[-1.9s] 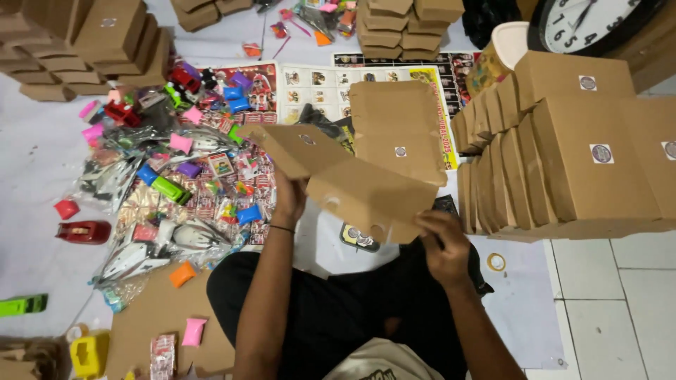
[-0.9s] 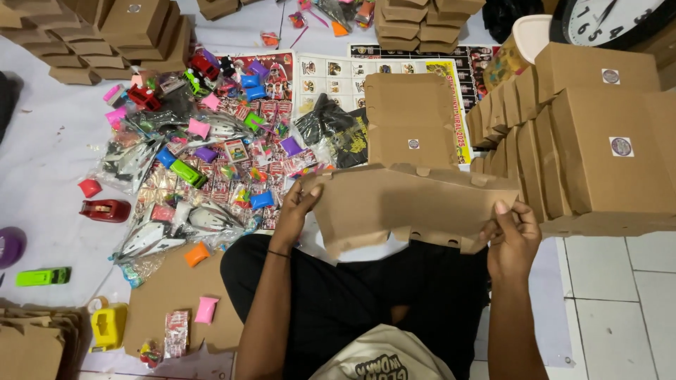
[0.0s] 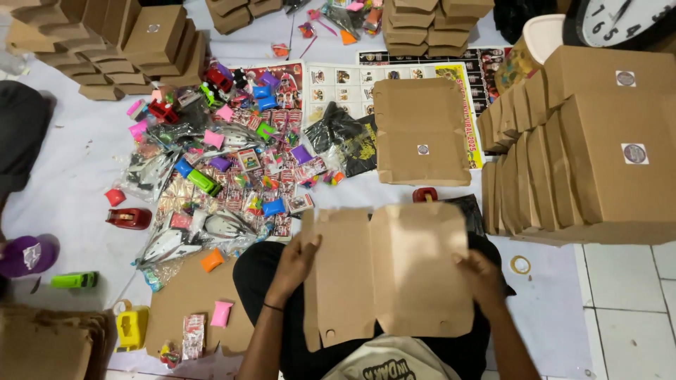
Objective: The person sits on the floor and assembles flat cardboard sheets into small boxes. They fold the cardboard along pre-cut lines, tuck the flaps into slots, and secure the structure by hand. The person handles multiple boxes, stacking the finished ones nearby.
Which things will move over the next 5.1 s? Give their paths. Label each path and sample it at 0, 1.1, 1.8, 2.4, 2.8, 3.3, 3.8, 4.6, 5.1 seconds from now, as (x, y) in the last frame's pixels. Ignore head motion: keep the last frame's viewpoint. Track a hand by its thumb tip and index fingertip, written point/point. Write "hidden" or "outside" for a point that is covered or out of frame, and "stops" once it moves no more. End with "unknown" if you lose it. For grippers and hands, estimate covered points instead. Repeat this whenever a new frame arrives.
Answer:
brown cardboard box blank with round sticker: (382, 272) (381, 280) (382, 277) (383, 278) (383, 279) (384, 262) (377, 192) stops
left hand: (316, 241)/(320, 241) (338, 252)/(326, 235) (339, 251)/(324, 234) (339, 252)/(325, 234) (338, 253)/(325, 234) (326, 236)/(317, 220) (308, 191)/(305, 182) (328, 205)/(327, 191) (333, 205)/(330, 190)
right hand: (458, 262)/(455, 257) (437, 268)/(444, 263) (439, 267)/(445, 262) (438, 267)/(444, 261) (439, 268)/(444, 262) (445, 251)/(447, 252) (436, 231)/(440, 216) (411, 232)/(412, 223) (394, 208)/(399, 188)

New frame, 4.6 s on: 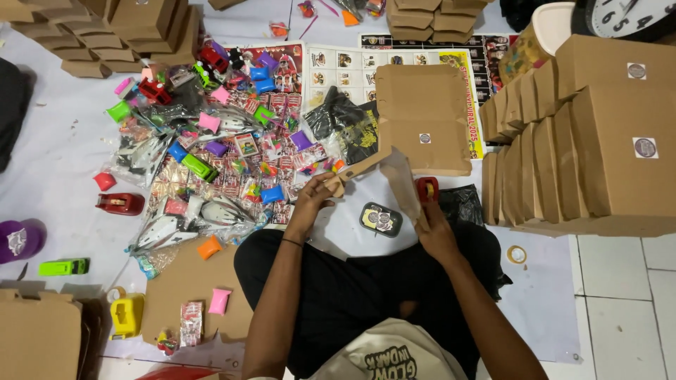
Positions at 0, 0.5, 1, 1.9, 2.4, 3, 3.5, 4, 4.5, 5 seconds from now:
brown cardboard box blank with round sticker: (386, 171) (389, 174) (412, 184) (414, 191) stops
left hand: (333, 188)/(332, 174) (339, 188)/(336, 172) (342, 193)/(341, 174) (355, 192)/(346, 171) (356, 195)/(348, 172) (354, 194)/(346, 172) (353, 193)/(344, 171) (350, 192)/(342, 171) (351, 192)/(342, 170) (342, 187)/(338, 168)
right hand: (416, 217)/(418, 208) (403, 192)/(410, 172) (360, 184)/(357, 180) (360, 182)/(361, 183) (360, 184)/(362, 184) (361, 186)/(358, 184) (362, 185)/(356, 182) (363, 189)/(353, 183) (362, 182)/(355, 182) (360, 192)/(350, 183)

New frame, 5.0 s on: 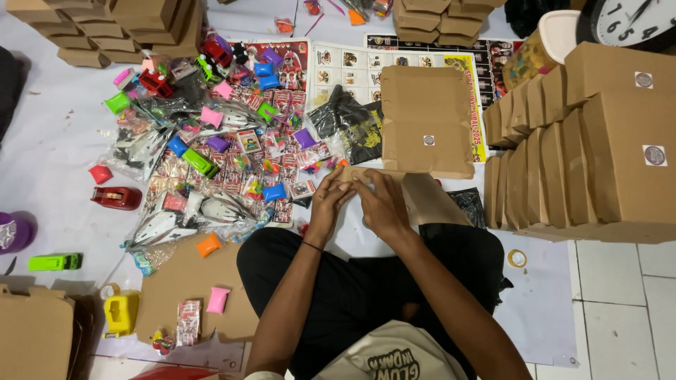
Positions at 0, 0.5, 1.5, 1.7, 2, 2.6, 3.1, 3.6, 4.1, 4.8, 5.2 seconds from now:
brown cardboard box blank with round sticker: (416, 192) (416, 194) (420, 187) (416, 186) (411, 136) (445, 139) (447, 140) (437, 164) (438, 151) (428, 152) (390, 156)
left hand: (346, 187)/(342, 167) (346, 187)/(339, 168) (351, 185)/(350, 175) (342, 178)/(340, 169) (317, 174)/(315, 169) (346, 185)/(347, 176) (348, 189)/(353, 176) (351, 188)/(351, 177) (347, 188)/(347, 177) (356, 190)/(355, 178) (366, 202)/(365, 186)
right hand: (364, 193)/(354, 184) (363, 193)/(354, 184) (374, 183)/(368, 179) (372, 187)/(362, 184) (365, 187)/(357, 183) (353, 182)/(353, 179) (355, 183)/(356, 184) (356, 185)/(357, 187) (353, 185)/(353, 188) (357, 187)/(355, 185) (370, 188)/(366, 185)

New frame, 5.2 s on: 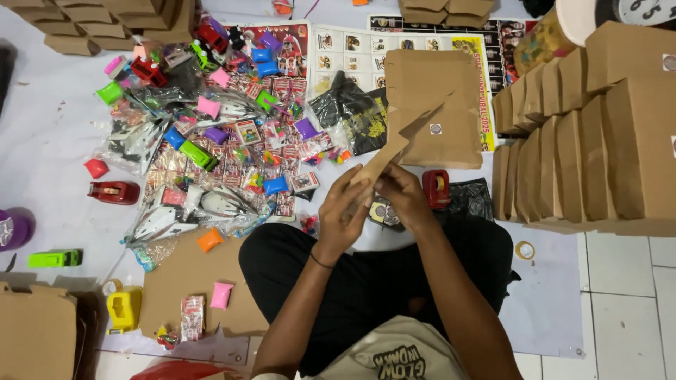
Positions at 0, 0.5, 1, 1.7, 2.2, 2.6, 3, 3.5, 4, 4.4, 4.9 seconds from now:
brown cardboard box blank with round sticker: (396, 148) (393, 168) (384, 176) (365, 173) (359, 186) (357, 189) (357, 195) (363, 190) (360, 190) (356, 195) (354, 200)
left hand: (371, 197)/(370, 180) (369, 205)/(380, 197) (369, 213)/(366, 202) (374, 188)/(366, 165) (381, 209)/(377, 184) (384, 210)/(387, 194) (387, 213)/(386, 191) (388, 214)/(387, 188) (376, 218)/(382, 198) (384, 223)/(380, 220) (379, 227)/(378, 224)
right hand: (375, 182)/(371, 178) (401, 186)/(378, 172) (386, 180)/(393, 190) (395, 179)/(401, 176) (407, 200)/(400, 192) (412, 200)/(406, 196) (418, 192)/(405, 203) (415, 191)/(402, 204) (404, 207)/(395, 200) (399, 217)/(397, 200) (398, 221)/(393, 202)

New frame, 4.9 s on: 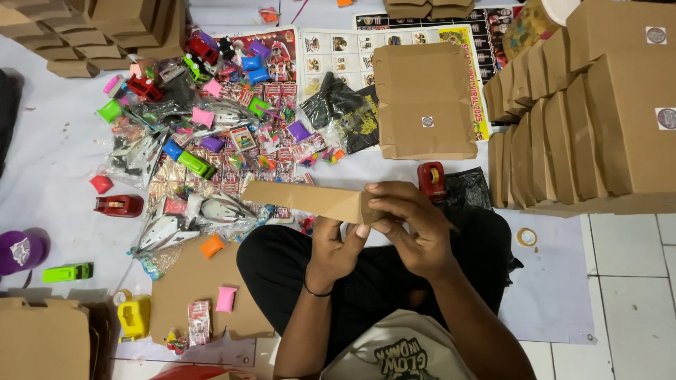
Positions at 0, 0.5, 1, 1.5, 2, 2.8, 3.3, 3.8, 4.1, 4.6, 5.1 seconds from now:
brown cardboard box blank with round sticker: (334, 202) (335, 199) (332, 187) (350, 186) (359, 182) (338, 187) (337, 204) (341, 194) (336, 203) stops
left hand: (363, 226)/(363, 224) (358, 222)/(343, 191) (337, 204)/(344, 207) (329, 189)/(316, 174) (389, 194)/(389, 193) (374, 201)/(368, 193) (394, 205)/(388, 191) (389, 202)/(380, 184) (393, 202)/(387, 187) (392, 207)/(392, 196) (391, 208)/(387, 193)
right hand: (376, 220)/(369, 202) (374, 219)/(370, 193) (358, 219)/(365, 180) (409, 195)/(397, 182) (395, 210)/(390, 200) (424, 198)/(418, 199) (417, 195)/(414, 198) (408, 196)/(409, 203) (411, 195)/(409, 203) (402, 201)/(403, 205) (409, 200)/(406, 196)

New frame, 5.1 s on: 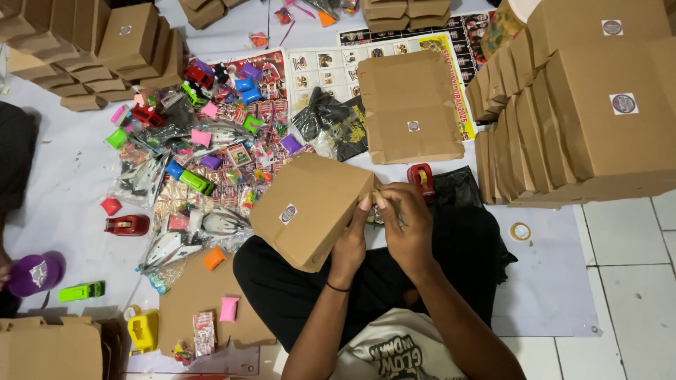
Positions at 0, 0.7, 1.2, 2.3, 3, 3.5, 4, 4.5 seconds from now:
left hand: (368, 208)/(366, 194) (370, 209)/(371, 200) (364, 213)/(366, 201) (375, 204)/(381, 204) (378, 196)/(387, 214) (377, 202)/(376, 185) (371, 193)/(389, 197) (362, 207)/(378, 207)
right hand: (382, 198)/(378, 195) (384, 193)/(378, 195) (377, 199)/(372, 202) (384, 196)/(377, 195) (389, 196)/(384, 191) (383, 200)/(380, 190) (373, 205)/(375, 188) (372, 202)/(384, 182)

